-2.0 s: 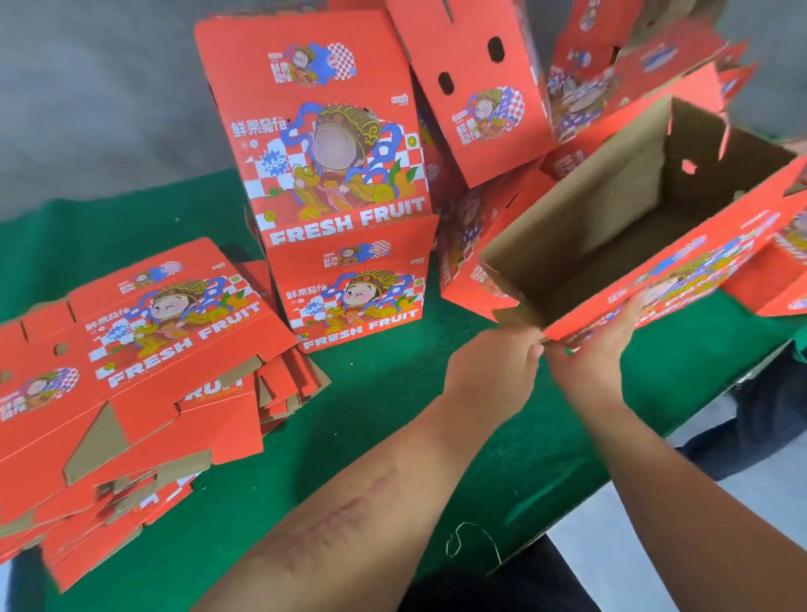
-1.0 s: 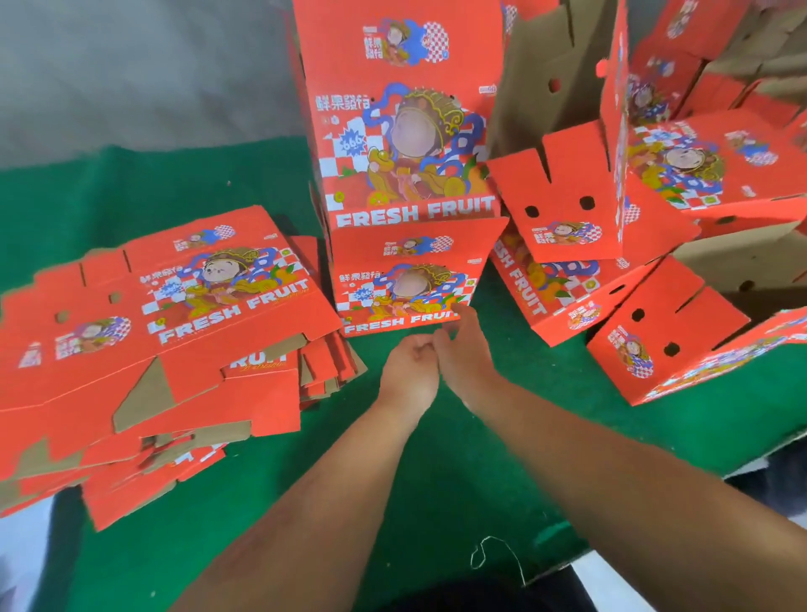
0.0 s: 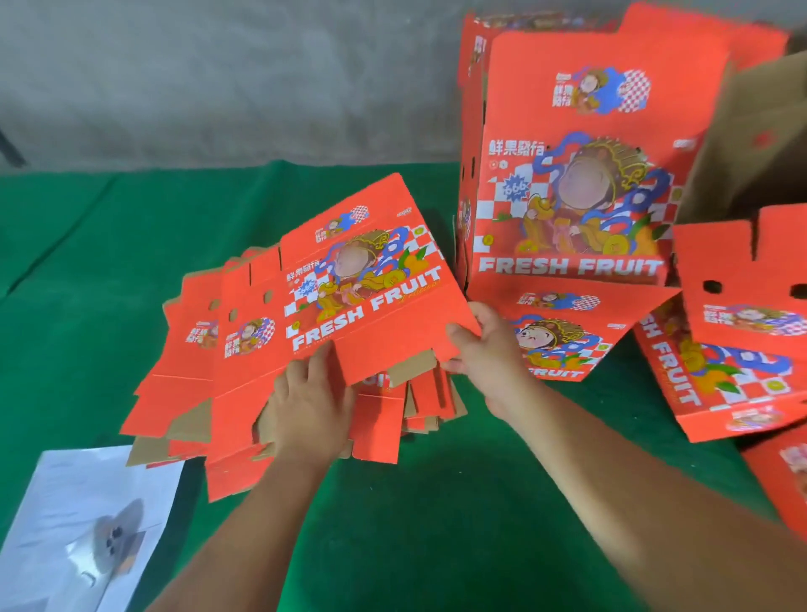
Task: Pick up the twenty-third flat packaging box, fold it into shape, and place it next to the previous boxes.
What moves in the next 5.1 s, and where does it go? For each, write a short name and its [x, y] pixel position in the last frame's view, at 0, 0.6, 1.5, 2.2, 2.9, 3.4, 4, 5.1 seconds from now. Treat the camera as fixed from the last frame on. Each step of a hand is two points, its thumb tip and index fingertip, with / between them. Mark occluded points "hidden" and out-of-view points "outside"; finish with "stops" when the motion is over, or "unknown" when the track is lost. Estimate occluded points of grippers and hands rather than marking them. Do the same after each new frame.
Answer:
red fresh fruit cardboard box: [330, 309] [434, 314] [592, 455] [565, 441] [657, 532] [594, 480] [566, 465] [608, 501]
left hand: [351, 386]/[323, 345] [488, 383]/[430, 295] [437, 360]/[443, 352] [431, 389]/[410, 346] [478, 498]/[472, 434] [444, 413]/[392, 332] [494, 380]/[465, 302] [499, 386]/[489, 396]
right hand: [452, 325]/[449, 311] [551, 190]/[551, 190] [568, 307]/[554, 259] [735, 331]/[701, 299] [748, 473]/[729, 445] [677, 442]/[710, 392] [679, 476]/[649, 417] [708, 383]/[702, 376]

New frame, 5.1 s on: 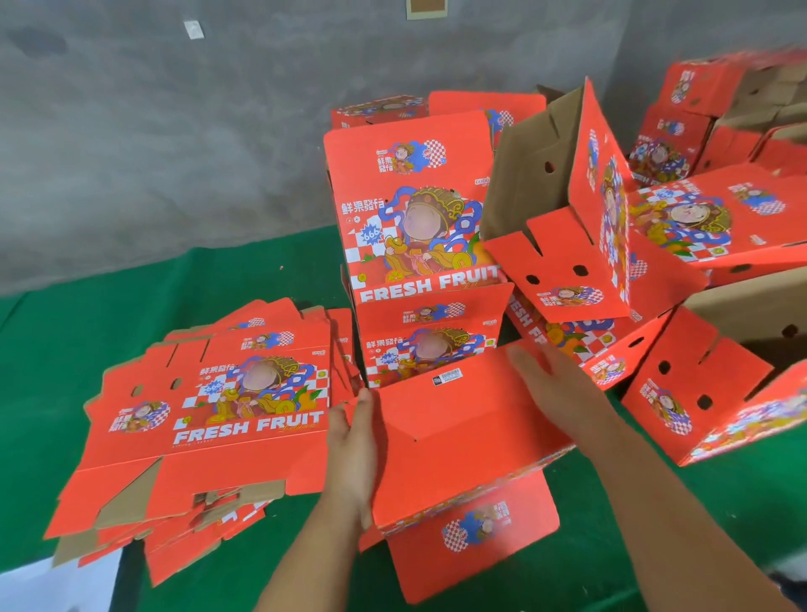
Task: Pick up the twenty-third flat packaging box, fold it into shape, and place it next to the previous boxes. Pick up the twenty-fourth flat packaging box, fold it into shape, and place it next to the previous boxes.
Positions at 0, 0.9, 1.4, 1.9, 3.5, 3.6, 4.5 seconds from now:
red fresh fruit cardboard box: [460, 448] [511, 323] [347, 192] [450, 55] [460, 147] stops
left hand: [371, 386]/[370, 397] [417, 383]/[374, 332] [327, 261]/[313, 268] [451, 191]/[441, 179] [404, 291]/[401, 266] [420, 280]/[416, 252] [331, 436]/[323, 425]
right hand: [513, 343]/[531, 343] [677, 373]/[700, 309] [477, 400]/[515, 270] [519, 216]/[535, 124] [478, 279]/[521, 217] [469, 289]/[499, 229] [332, 459]/[326, 450]

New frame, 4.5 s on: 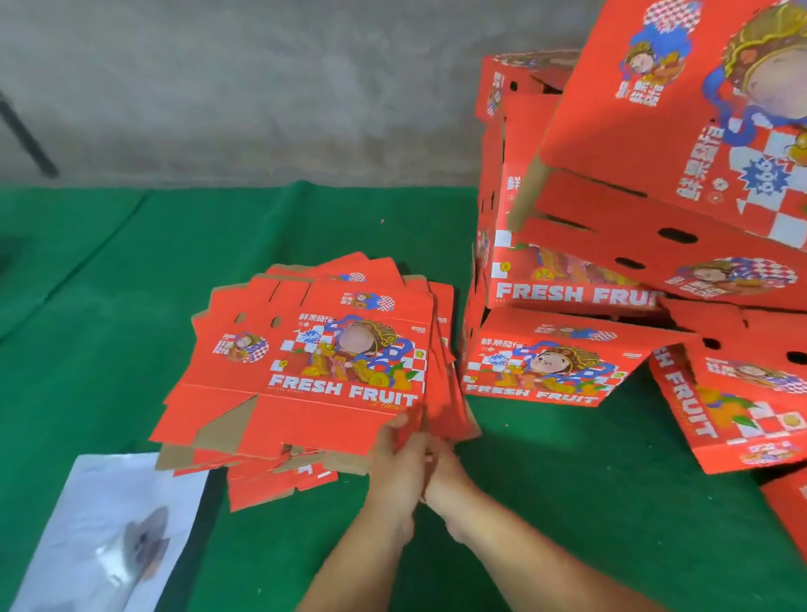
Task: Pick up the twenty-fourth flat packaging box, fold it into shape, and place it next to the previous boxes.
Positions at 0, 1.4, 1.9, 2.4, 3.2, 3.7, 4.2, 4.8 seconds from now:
red fresh fruit cardboard box: [303, 372] [338, 382] [382, 420] [406, 393] [547, 476] [535, 528] [545, 535] [599, 534]
left hand: [426, 437]/[417, 422] [308, 456]/[307, 391] [419, 447]/[392, 404] [516, 464]/[482, 403] [451, 401]/[439, 361] unknown
right hand: [417, 458]/[409, 444] [494, 411]/[474, 400] [477, 380]/[572, 354] [502, 358]/[481, 309] [594, 445]/[583, 466] [549, 497]/[533, 492] [568, 552]/[520, 453] [737, 488]/[681, 396]

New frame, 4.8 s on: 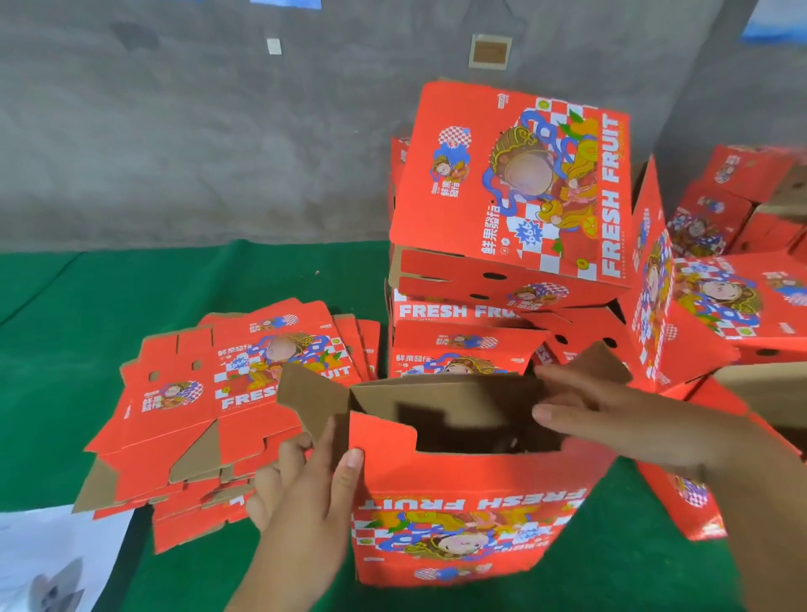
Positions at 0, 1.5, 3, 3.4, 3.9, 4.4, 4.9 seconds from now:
red fresh fruit cardboard box: [467, 473] [487, 431] [463, 466] [457, 464] [463, 457] [474, 457] [479, 456]
left hand: [350, 448]/[341, 406] [395, 473]/[404, 403] [420, 437]/[400, 393] [399, 375]/[399, 374] [418, 404]/[403, 382] [419, 389]/[430, 408] [443, 408]/[421, 381]
right hand: [536, 410]/[515, 363] [502, 427]/[507, 364] [481, 430]/[501, 435] [494, 433]/[512, 436] [537, 433]/[573, 383] [545, 421]/[531, 420] [489, 419]/[537, 362]

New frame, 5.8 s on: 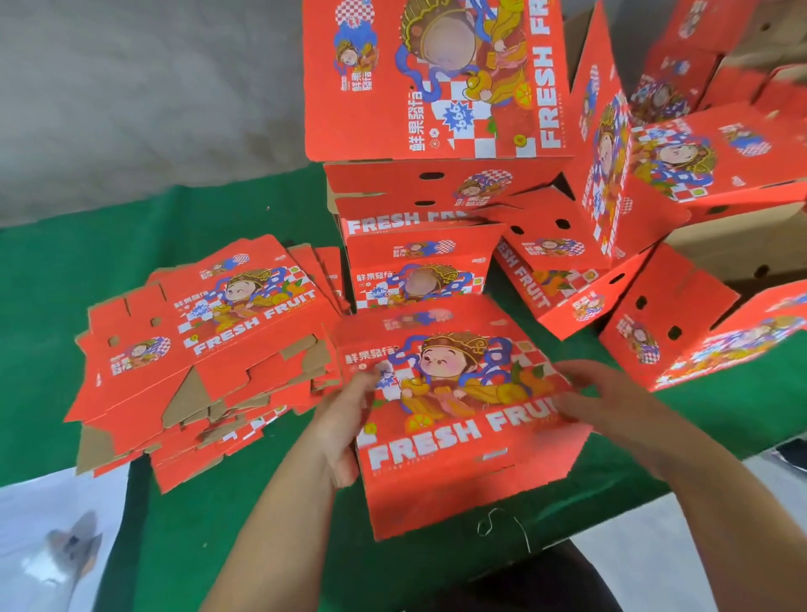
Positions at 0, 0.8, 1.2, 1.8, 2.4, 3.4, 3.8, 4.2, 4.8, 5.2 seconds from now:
red fresh fruit cardboard box: [439, 95] [439, 95] [439, 95] [439, 95] [361, 101] [402, 3] [414, 11] [407, 17] [411, 21] [411, 27]
red fresh fruit cardboard box: [460, 410] [634, 290] outside [721, 70] [721, 70] [604, 127] [657, 138] [674, 79] [769, 44] [732, 56]
left hand: [398, 375]/[408, 384] [495, 379]/[487, 353] [691, 294]/[683, 265] [538, 277]/[548, 277] [334, 204]/[334, 212] [394, 125]/[349, 101] [418, 145]/[351, 125] [389, 124]/[297, 101] [395, 134]/[344, 115] [397, 140]/[346, 124]
right hand: [551, 401]/[543, 377] [592, 378]/[737, 341] [608, 292]/[724, 229] [557, 274]/[569, 251] [437, 232]/[472, 169] [494, 254]/[516, 187] [544, 237]/[562, 186] [591, 154]/[565, 128] [728, 150]/[721, 76] [653, 199]/[668, 178]

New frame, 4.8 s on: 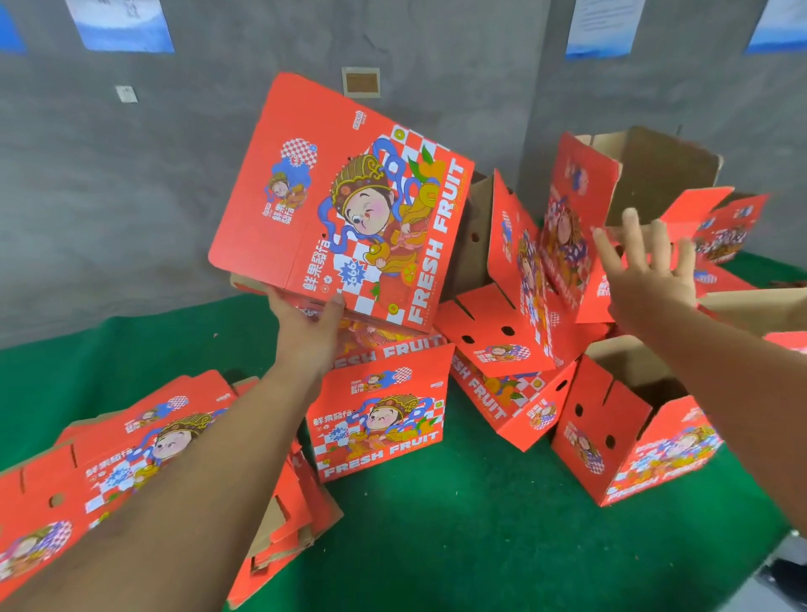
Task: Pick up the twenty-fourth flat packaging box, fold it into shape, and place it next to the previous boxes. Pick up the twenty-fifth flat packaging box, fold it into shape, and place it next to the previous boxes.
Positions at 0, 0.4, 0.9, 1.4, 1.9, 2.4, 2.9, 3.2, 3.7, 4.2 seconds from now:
red fresh fruit cardboard box: [347, 212] [348, 216] [343, 213] [350, 173] [410, 124] [383, 166] stops
red fresh fruit cardboard box: [637, 221] [612, 227] [612, 227] [612, 227] [612, 227] [612, 227] hidden hidden hidden hidden
red fresh fruit cardboard box: [101, 492] [101, 492] [101, 492] [101, 492] [101, 492] [101, 492] [101, 492] [101, 492] [90, 494] [66, 492]
left hand: [338, 297]/[288, 279] [341, 302]/[290, 286] [312, 269]/[256, 262] [278, 228]/[272, 220] [387, 195]/[389, 177] [353, 281]/[355, 269] [285, 532]/[280, 511] [188, 566]/[173, 533] [168, 561]/[111, 561] [168, 586]/[137, 574]
right hand: [630, 291]/[608, 236] [580, 330]/[588, 309] [491, 295]/[484, 261] [408, 285]/[410, 230] [465, 202]/[472, 173] [353, 308]/[345, 245] [272, 523]/[274, 526] [259, 513]/[269, 481] [257, 483]/[286, 474] [277, 474]/[285, 465]

